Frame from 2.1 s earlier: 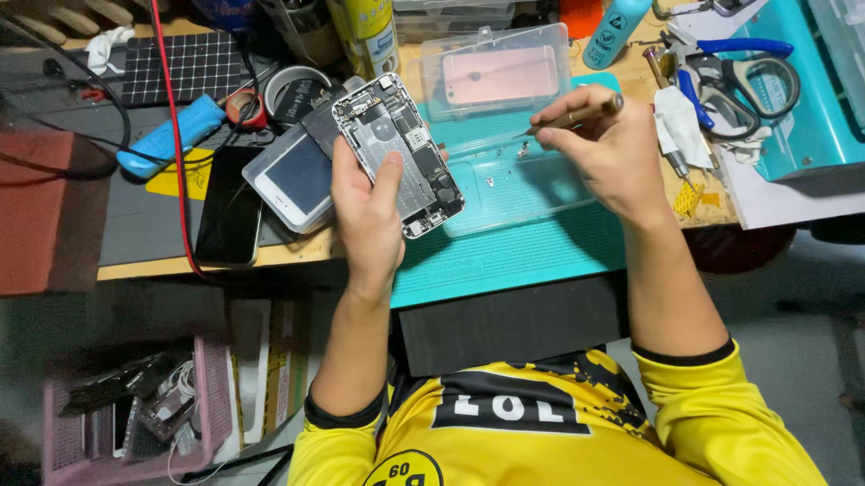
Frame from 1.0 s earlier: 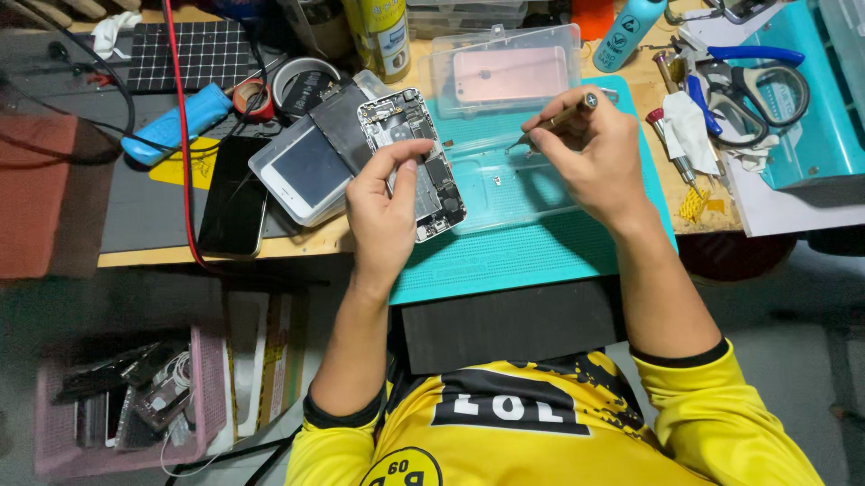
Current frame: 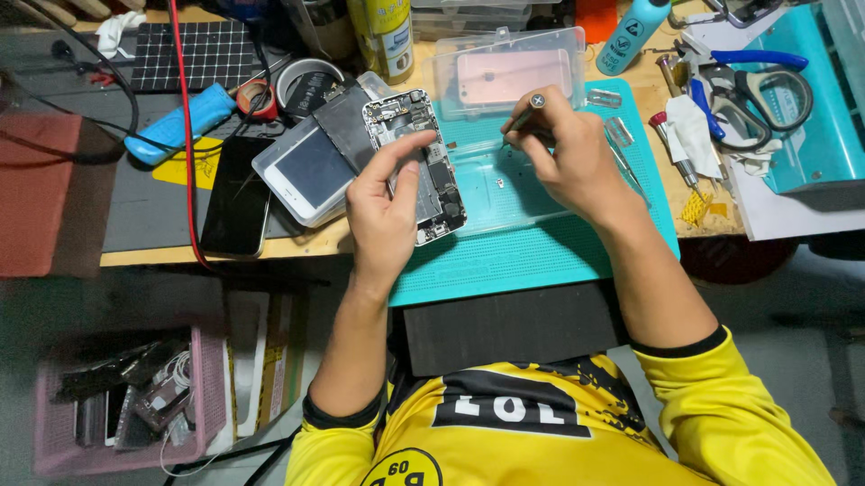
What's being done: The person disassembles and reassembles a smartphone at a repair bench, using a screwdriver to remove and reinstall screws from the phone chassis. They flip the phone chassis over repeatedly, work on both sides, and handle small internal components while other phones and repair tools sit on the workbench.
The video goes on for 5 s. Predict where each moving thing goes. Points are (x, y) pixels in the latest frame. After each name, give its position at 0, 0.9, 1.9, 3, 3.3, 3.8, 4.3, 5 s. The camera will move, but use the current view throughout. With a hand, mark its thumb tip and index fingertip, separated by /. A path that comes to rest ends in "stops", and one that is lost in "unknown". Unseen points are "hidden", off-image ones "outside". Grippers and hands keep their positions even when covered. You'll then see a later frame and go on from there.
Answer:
opened smartphone chassis: (415, 167) (474, 185) stops
gold precision screwdriver: (522, 120) (596, 124) (592, 152) (587, 160) stops
left hand: (417, 162)/(430, 133) (500, 191)/(494, 175) (495, 194)/(485, 187) stops
right hand: (522, 130)/(521, 114) (584, 132)/(609, 114) (574, 162)/(606, 141) (555, 169)/(592, 151) stops

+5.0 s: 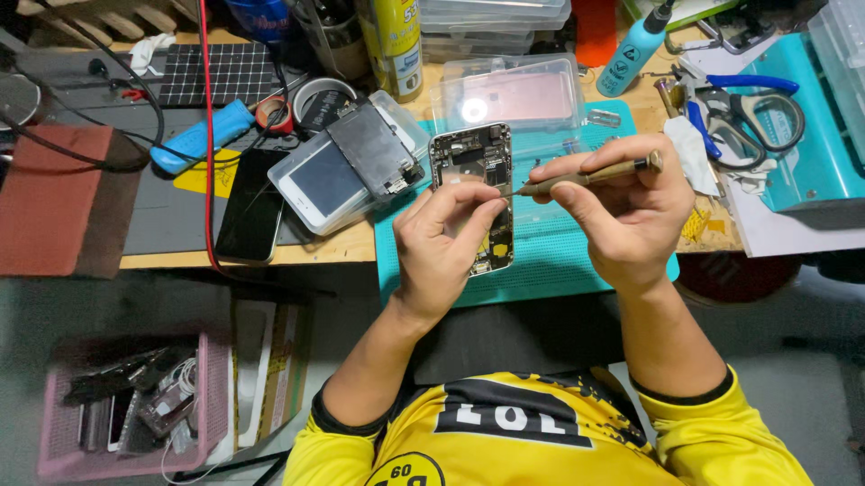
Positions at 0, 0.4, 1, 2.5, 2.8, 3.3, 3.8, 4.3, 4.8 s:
opened smartphone chassis: (473, 200) (470, 200) (471, 200) (501, 212) (499, 213) (499, 213) (493, 218) (487, 223) (472, 220)
gold precision screwdriver: (588, 177) (588, 177) (585, 176) (603, 149) (562, 143) (544, 143) (530, 144) (499, 155) (467, 146)
left hand: (498, 205)/(489, 194) (496, 203)/(486, 192) (497, 204)/(489, 195) (489, 197)/(471, 133) (481, 203)/(475, 153) (483, 204)/(472, 147) (481, 201)/(474, 148) (470, 166)/(481, 169) (449, 161)/(459, 173)
right hand: (561, 185)/(597, 167) (561, 185)/(597, 168) (559, 182)/(594, 165) (562, 154)/(676, 90) (526, 146)/(600, 94) (517, 146)/(572, 99) (504, 148)/(545, 100) (497, 161)/(509, 109) (481, 149)/(464, 98)

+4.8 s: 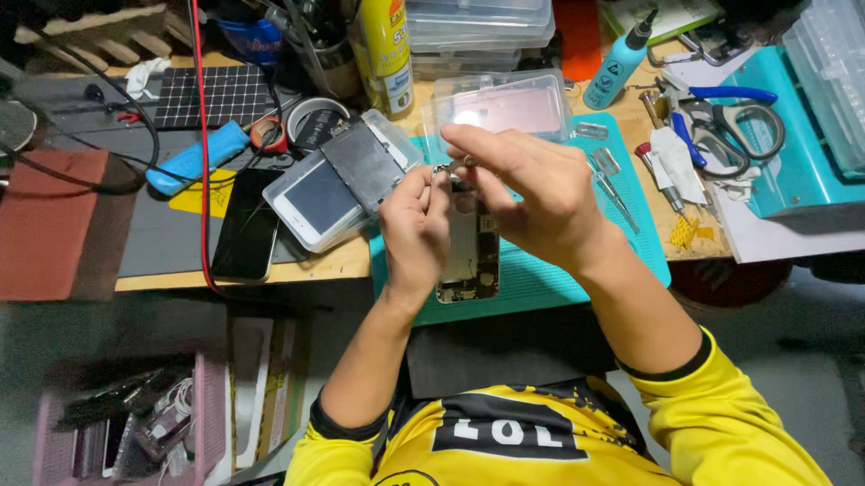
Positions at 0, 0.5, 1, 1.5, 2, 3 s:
opened smartphone chassis: (466, 232) (457, 232) (460, 231) (459, 231) (451, 216) (452, 214)
gold precision screwdriver: (458, 162) (448, 154) (455, 155) (453, 159) (575, 101) (516, 170)
left hand: (442, 176)/(452, 186) (431, 176)/(444, 173) (435, 176)/(446, 179) (438, 174)/(447, 176) (422, 168)/(433, 154) (430, 160)/(437, 154)
right hand: (472, 164)/(453, 116) (461, 161)/(446, 110) (467, 160)/(442, 119) (470, 162)/(450, 127) (557, 119)/(565, 85) (481, 188)/(483, 182)

